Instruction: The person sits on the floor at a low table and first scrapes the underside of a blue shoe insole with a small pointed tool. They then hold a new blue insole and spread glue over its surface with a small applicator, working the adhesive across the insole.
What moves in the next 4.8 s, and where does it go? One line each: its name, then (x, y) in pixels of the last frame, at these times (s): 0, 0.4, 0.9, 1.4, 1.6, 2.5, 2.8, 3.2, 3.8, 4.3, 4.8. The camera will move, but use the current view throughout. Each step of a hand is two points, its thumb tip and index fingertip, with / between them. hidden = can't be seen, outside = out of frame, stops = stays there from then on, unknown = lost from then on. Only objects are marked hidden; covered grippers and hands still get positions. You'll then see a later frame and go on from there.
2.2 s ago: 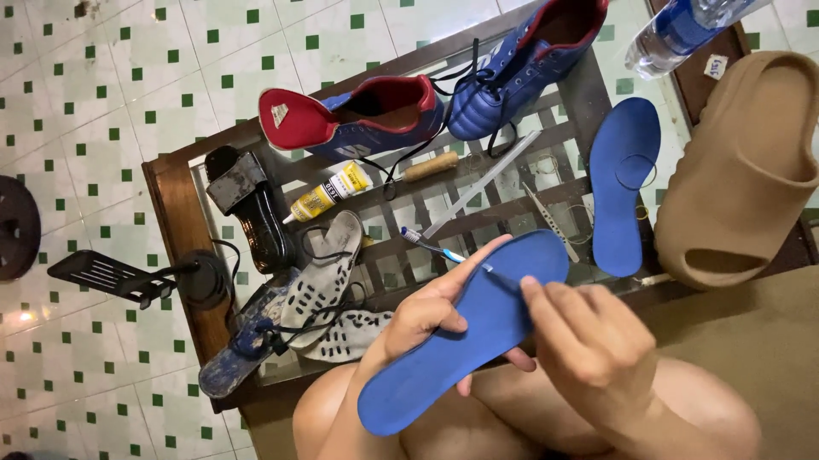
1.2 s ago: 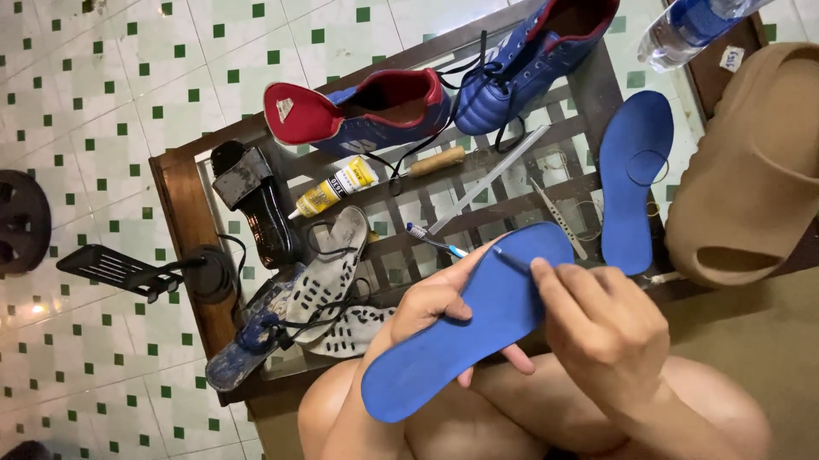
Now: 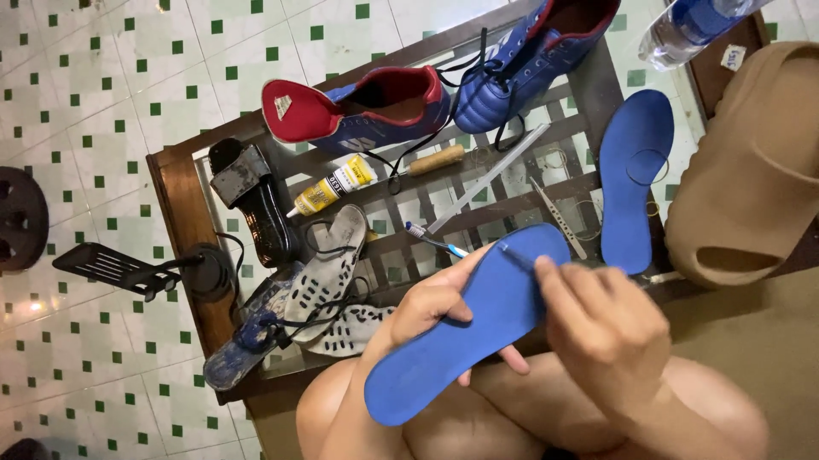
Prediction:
small metal scraper tool with wooden handle: (530, 266) (511, 287) (520, 274) (531, 260) (511, 283) (514, 273) (512, 284) (527, 266) (525, 273) (509, 297) (532, 265)
right hand: (559, 290)/(540, 257) (539, 307)/(528, 273) (539, 300)/(537, 264) (553, 286)/(540, 255) (501, 320)/(525, 276) (526, 303)/(530, 267) (533, 302)/(527, 275) (552, 297)/(535, 268) (555, 289)/(536, 270) (538, 302)/(528, 284) (561, 288)/(539, 267)

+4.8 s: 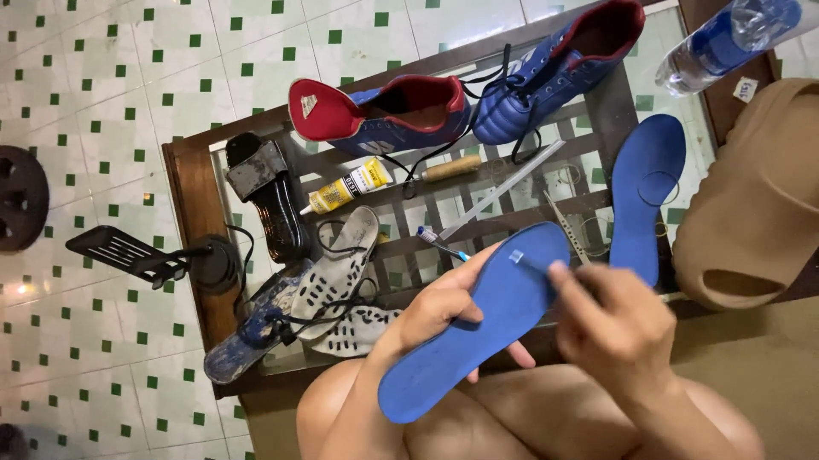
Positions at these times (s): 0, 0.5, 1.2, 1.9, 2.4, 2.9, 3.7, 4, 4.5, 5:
blue shoe insole: (477, 323) (471, 320) (460, 312) (461, 315) (469, 324) (476, 333) stops
small metal scraper tool with wooden handle: (544, 271) (521, 302) (523, 305) (525, 299) (553, 260) (534, 283) (525, 299) (529, 292) (551, 270) (531, 292)
left hand: (466, 320)/(522, 239) (462, 315)/(513, 234) (446, 308)/(500, 227) (448, 312)/(502, 231) (459, 321)/(516, 237) (465, 328)/(523, 246) stops
right hand: (571, 294)/(552, 272) (565, 311)/(540, 287) (568, 308)/(539, 292) (564, 306)/(540, 289) (578, 291)/(563, 259) (566, 311)/(547, 282) (561, 313)/(546, 287) (554, 316)/(547, 281) (575, 306)/(558, 272) (555, 317)/(548, 284)

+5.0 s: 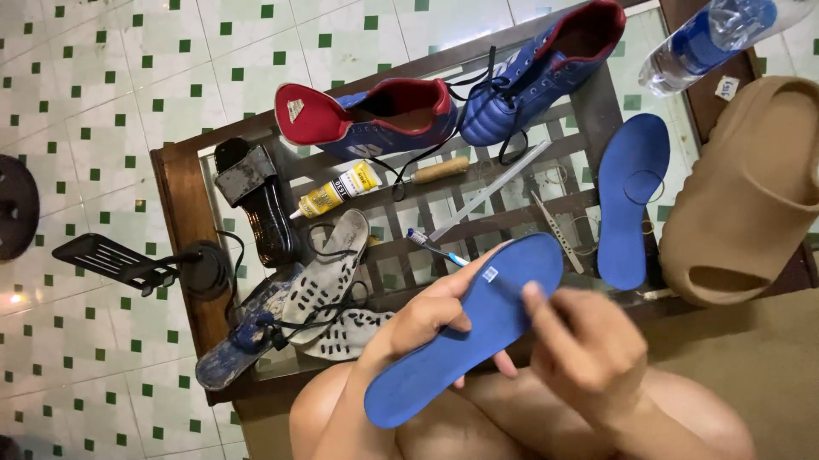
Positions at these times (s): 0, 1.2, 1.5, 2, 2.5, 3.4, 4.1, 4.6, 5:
left hand: (454, 331)/(516, 247) (457, 328)/(516, 259) (457, 323)/(517, 262) (454, 321)/(520, 261) (463, 322)/(525, 277) (458, 321)/(517, 264) (457, 320)/(513, 266) (451, 323)/(502, 266) (452, 320)/(503, 268)
right hand: (543, 314)/(535, 282) (556, 311)/(532, 280) (553, 314)/(532, 284) (549, 315)/(527, 287) (533, 322)/(529, 287) (531, 316)/(531, 281) (527, 319)/(526, 290) (545, 311)/(527, 283) (530, 317)/(527, 280)

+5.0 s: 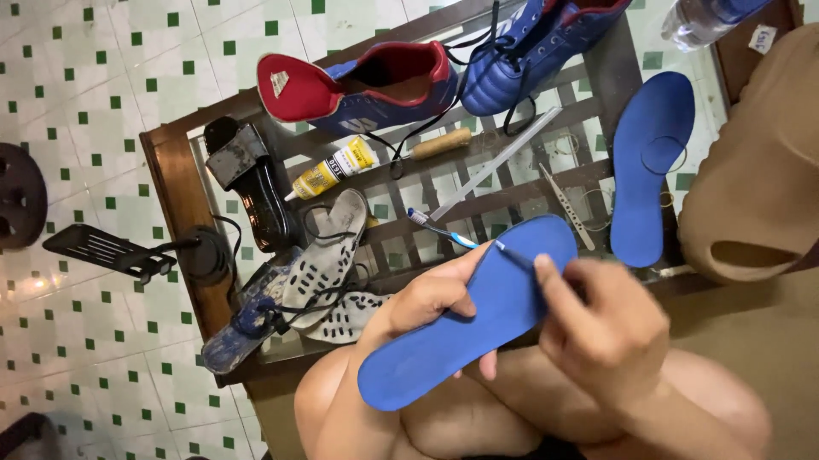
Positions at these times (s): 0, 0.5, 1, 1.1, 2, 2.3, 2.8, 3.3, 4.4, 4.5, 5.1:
blue shoe insole: (471, 318) (472, 315) (468, 317) (467, 316) (367, 273) (384, 268) (424, 293) (443, 303) (479, 310) (492, 319) (486, 309)
small metal scraper tool with wooden handle: (530, 264) (517, 283) (535, 259) (514, 289) (533, 219) (521, 208) (554, 238) stops
blue and white toothbrush: (465, 241) (465, 241) (465, 241) (465, 241) (465, 241) (465, 241) (549, 222) (551, 235) (602, 225) (605, 221) (586, 242)
left hand: (455, 313)/(512, 254) (458, 311)/(507, 265) (460, 308)/(519, 237) (457, 311)/(518, 231) (358, 278)/(387, 191) (381, 273)/(405, 181) (409, 296)/(466, 210) (428, 305)/(493, 219) (472, 310)/(514, 235) (483, 319)/(530, 249) (442, 223)/(536, 230)
right hand: (542, 305)/(539, 265) (522, 321)/(533, 275) (568, 287)/(548, 252) (553, 306)/(531, 271) (557, 231)/(536, 207) (528, 216)/(519, 204) (561, 231)/(561, 223) (579, 254)/(559, 238) (592, 238)/(563, 235) (561, 250)/(552, 242) (596, 253)/(593, 241)

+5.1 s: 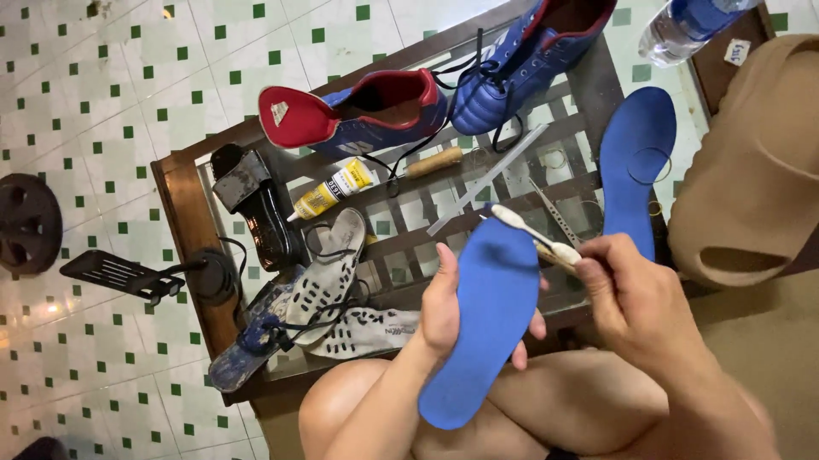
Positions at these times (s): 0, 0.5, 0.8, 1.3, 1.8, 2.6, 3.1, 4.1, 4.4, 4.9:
blue shoe insole: (484, 322) (473, 316) (468, 312) (458, 309) (443, 313) (441, 313) (443, 315) (375, 295) (403, 297) (446, 315)
small metal scraper tool with wooden handle: (548, 253) (548, 253) (548, 253) (548, 253) (548, 253) (548, 253) (548, 253) (548, 253) (526, 226) (514, 255)
blue and white toothbrush: (566, 254) (529, 284) (521, 288) (527, 290) (570, 229) (541, 263) (541, 232) (511, 298) stops
left hand: (439, 241)/(528, 245) (419, 237)/(502, 214) (425, 232)/(518, 244) (429, 231)/(510, 248) (424, 234)/(496, 234) (434, 232)/(508, 250) (436, 234)/(510, 249) (310, 222)/(389, 202) (355, 218)/(429, 208) (421, 235)/(488, 224)
right hand: (586, 266)/(583, 254) (567, 298)/(566, 296) (554, 303)/(551, 301) (571, 294)/(563, 288) (602, 239)/(580, 227) (578, 249)/(563, 254) (563, 226)/(557, 235) (508, 248)/(518, 241) (538, 234)/(542, 228) (542, 272)/(529, 255)

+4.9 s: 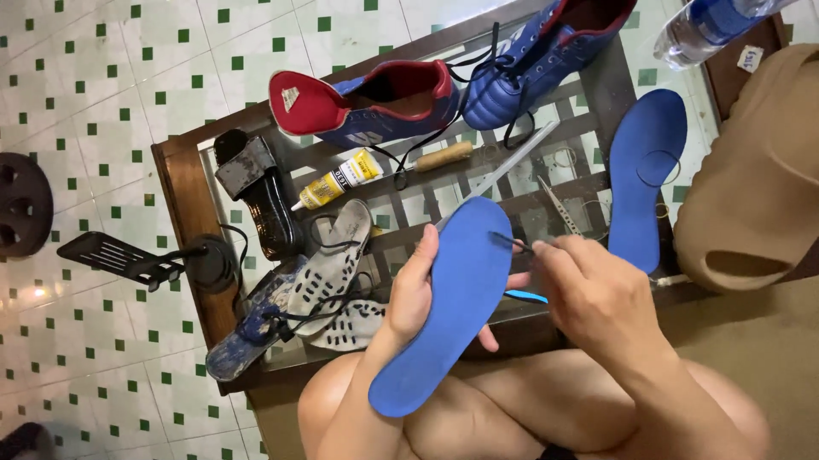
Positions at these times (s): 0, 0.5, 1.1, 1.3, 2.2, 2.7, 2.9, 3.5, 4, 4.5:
small metal scraper tool with wooden handle: (527, 249) (508, 285) (515, 274) (505, 302) (540, 249) (517, 287) (552, 237) (527, 267) (508, 297) (507, 302)
left hand: (425, 226)/(494, 217) (428, 228)/(495, 218) (430, 228)/(496, 220) (433, 227)/(498, 221) (443, 232)/(510, 234) (447, 239)/(512, 236) (447, 238)/(512, 244) (453, 250)/(499, 276) (459, 252)/(496, 275) (462, 255)/(503, 272)
right hand: (548, 268)/(536, 249) (552, 295)/(527, 281) (549, 288)/(526, 276) (541, 312)/(512, 295) (556, 271)/(543, 253) (544, 288)/(532, 275) (563, 270)/(550, 248) (543, 284)/(529, 271) (535, 305)/(518, 286) (530, 305)/(517, 291)

